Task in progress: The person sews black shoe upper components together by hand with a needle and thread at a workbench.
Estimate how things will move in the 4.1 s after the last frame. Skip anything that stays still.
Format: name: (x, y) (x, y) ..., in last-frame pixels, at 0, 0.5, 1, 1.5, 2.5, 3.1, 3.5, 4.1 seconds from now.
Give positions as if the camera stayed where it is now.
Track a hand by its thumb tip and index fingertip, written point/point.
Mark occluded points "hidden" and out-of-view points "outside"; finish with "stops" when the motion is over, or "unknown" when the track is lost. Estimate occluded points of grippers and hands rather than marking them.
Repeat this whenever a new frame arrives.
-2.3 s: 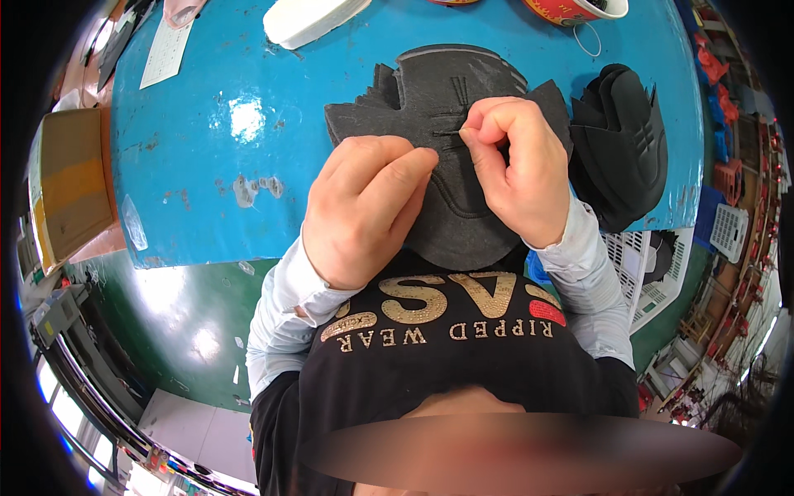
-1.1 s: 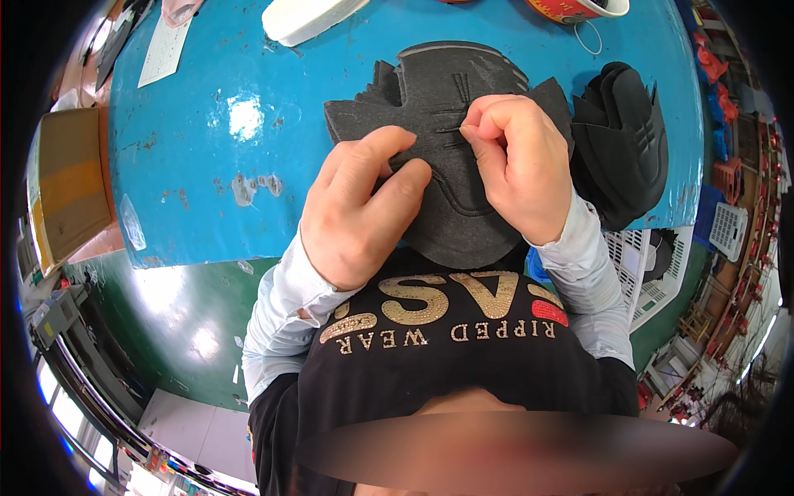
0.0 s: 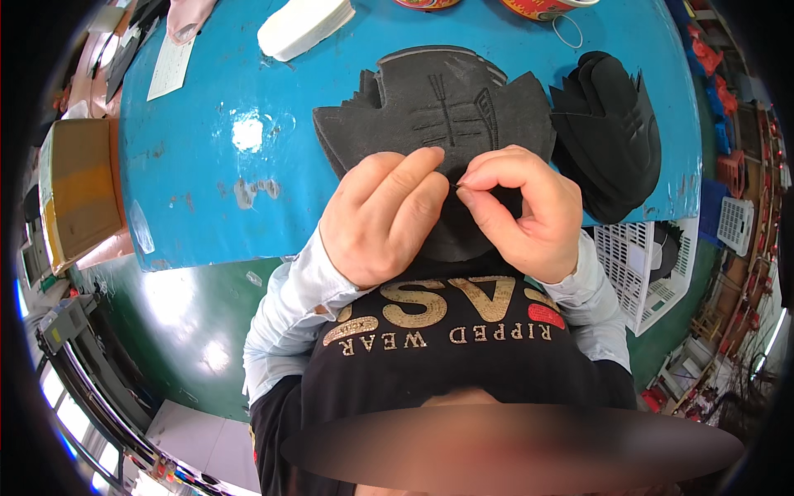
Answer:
left hand: (421, 188)/(438, 173) (403, 168)/(431, 144) (419, 143)/(451, 107) (423, 143)/(450, 106) (426, 140)/(448, 103) (445, 228)/(432, 202) (426, 227)/(439, 223) (375, 161)/(392, 122)
right hand: (463, 197)/(470, 180) (483, 108)/(486, 97) (481, 103)/(479, 93) (498, 113)/(485, 100) (494, 124)/(488, 108) (452, 222)/(463, 188) (452, 230)/(472, 199) (455, 109)/(453, 103)

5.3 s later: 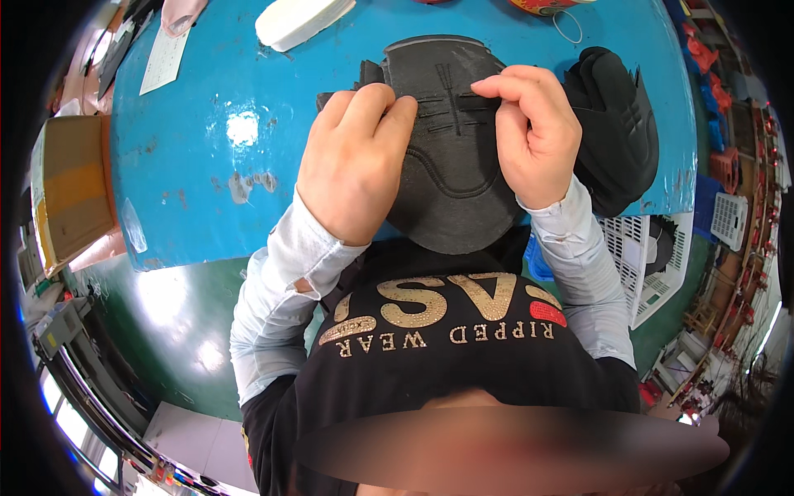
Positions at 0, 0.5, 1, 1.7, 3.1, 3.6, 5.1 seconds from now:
black shoe upper piece: (447, 144) (447, 144) (447, 144) (439, 140) (609, 129) stops
small black strip piece: hidden hidden hidden (340, 205) (357, 186) (428, 199) hidden
left hand: (389, 138)/(408, 101) (388, 140)/(419, 102) (390, 141)/(420, 104) (298, 155)/(294, 135) (330, 199)/(333, 175) (414, 219)/(406, 183) (425, 184)/(458, 153)
right hand: (505, 106)/(481, 89) (489, 113)/(469, 101) (474, 109)/(450, 96) (503, 141)/(544, 111) (607, 144)/(621, 128) (444, 217)/(449, 190) (486, 146)/(494, 140)

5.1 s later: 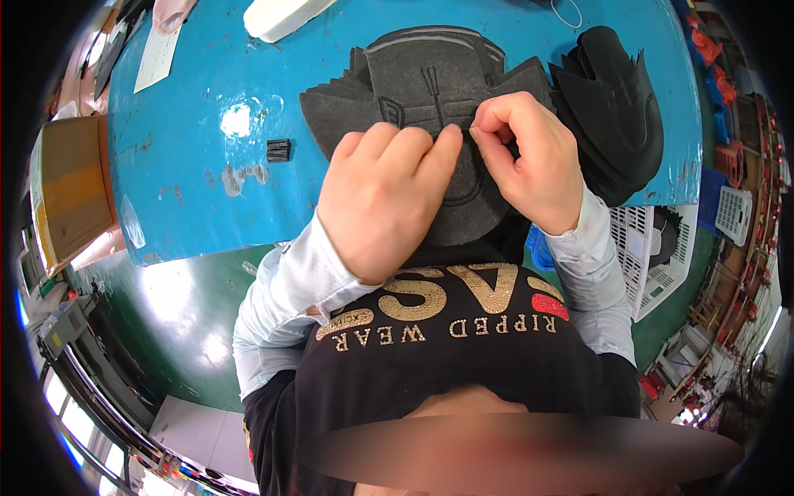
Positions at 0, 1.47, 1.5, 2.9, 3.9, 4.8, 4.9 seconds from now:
left hand: (419, 171)/(452, 138) (406, 193)/(416, 177) (401, 189)/(413, 171) (365, 183)/(378, 162) (285, 149)/(288, 114) (267, 158)/(276, 133) (271, 163)/(281, 141)
right hand: (482, 131)/(489, 124) (470, 160)/(484, 148) (470, 148)/(482, 136) (514, 144)/(497, 126) (518, 123)/(508, 110) stops

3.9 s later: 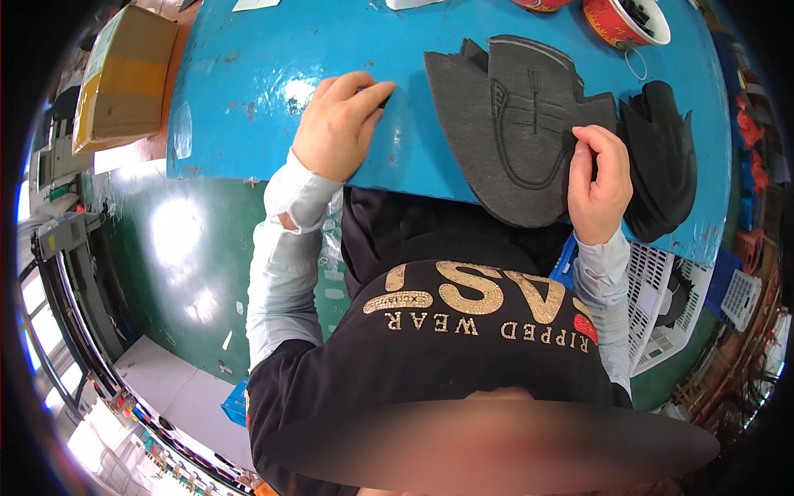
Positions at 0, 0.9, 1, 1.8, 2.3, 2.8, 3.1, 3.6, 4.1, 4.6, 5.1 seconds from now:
bundle of thin black strips: (382, 99) (369, 105) (370, 107) (519, 174) hidden hidden hidden hidden hidden hidden hidden
left hand: (371, 107)/(388, 75) (352, 108)/(371, 88) (355, 114)/(375, 95) (519, 192)/(524, 167) (492, 163)/(517, 149) (500, 148)/(530, 132) (504, 142)/(531, 126) (499, 132)/(522, 115) (501, 146)/(505, 130) (514, 160)/(534, 148) (480, 139)/(506, 128)
right hand: (583, 145)/(579, 130) (582, 142)/(578, 129) (582, 143)/(578, 129) (539, 185)/(554, 183) (565, 134)/(577, 128) (556, 127)/(566, 122) (567, 131)/(566, 119) (542, 140)/(539, 125) (512, 149)/(518, 134) (534, 170)/(554, 163) (558, 126)/(567, 118)

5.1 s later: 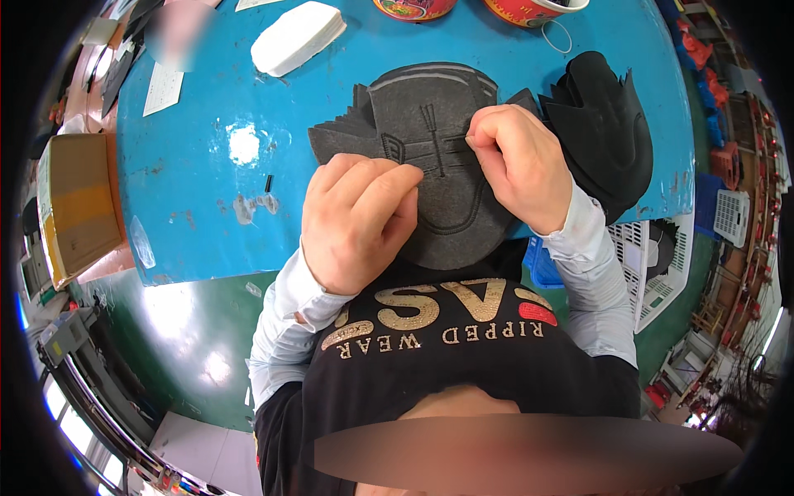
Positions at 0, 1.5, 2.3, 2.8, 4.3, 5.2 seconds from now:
left hand: (396, 188)/(415, 173) (437, 236)/(442, 224) (414, 224)/(427, 211) (378, 183)/(394, 165) (432, 247)/(436, 241) (387, 192)/(417, 156)
right hand: (477, 142)/(481, 135) (450, 232)/(459, 209) (452, 213)/(473, 193) (445, 144)/(447, 135) (447, 238)/(462, 210) (471, 152)/(455, 136)

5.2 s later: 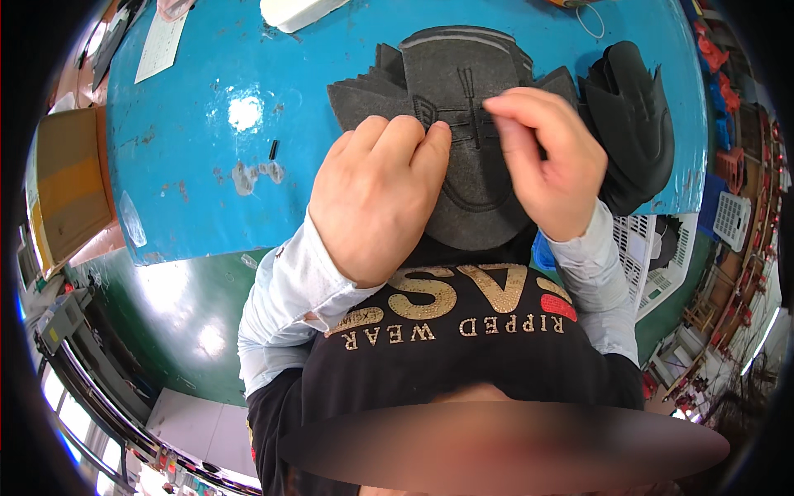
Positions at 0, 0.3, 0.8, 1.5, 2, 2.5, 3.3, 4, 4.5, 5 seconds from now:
black shoe upper piece: (462, 134) (462, 134) (455, 128) (628, 128) stops
bundle of thin black strips: hidden hidden (397, 193) (443, 187) (464, 184) hidden hidden hidden hidden hidden
left hand: (407, 166)/(445, 129) (407, 161)/(443, 124) (401, 183)/(408, 171) (433, 197)/(444, 153) (463, 198)/(471, 164) (460, 210)/(484, 191) (395, 179)/(418, 160) (448, 145)/(472, 114) (463, 203)/(471, 180) (467, 219)/(493, 205)
right hand: (503, 130)/(492, 112) (484, 139)/(472, 122) (517, 145)/(563, 121) (679, 175)/(693, 178) (491, 192)/(503, 173) (488, 206)/(500, 181) (508, 120)/(516, 114) (515, 122)/(504, 113) (490, 195)/(497, 168) (496, 213)/(510, 185)

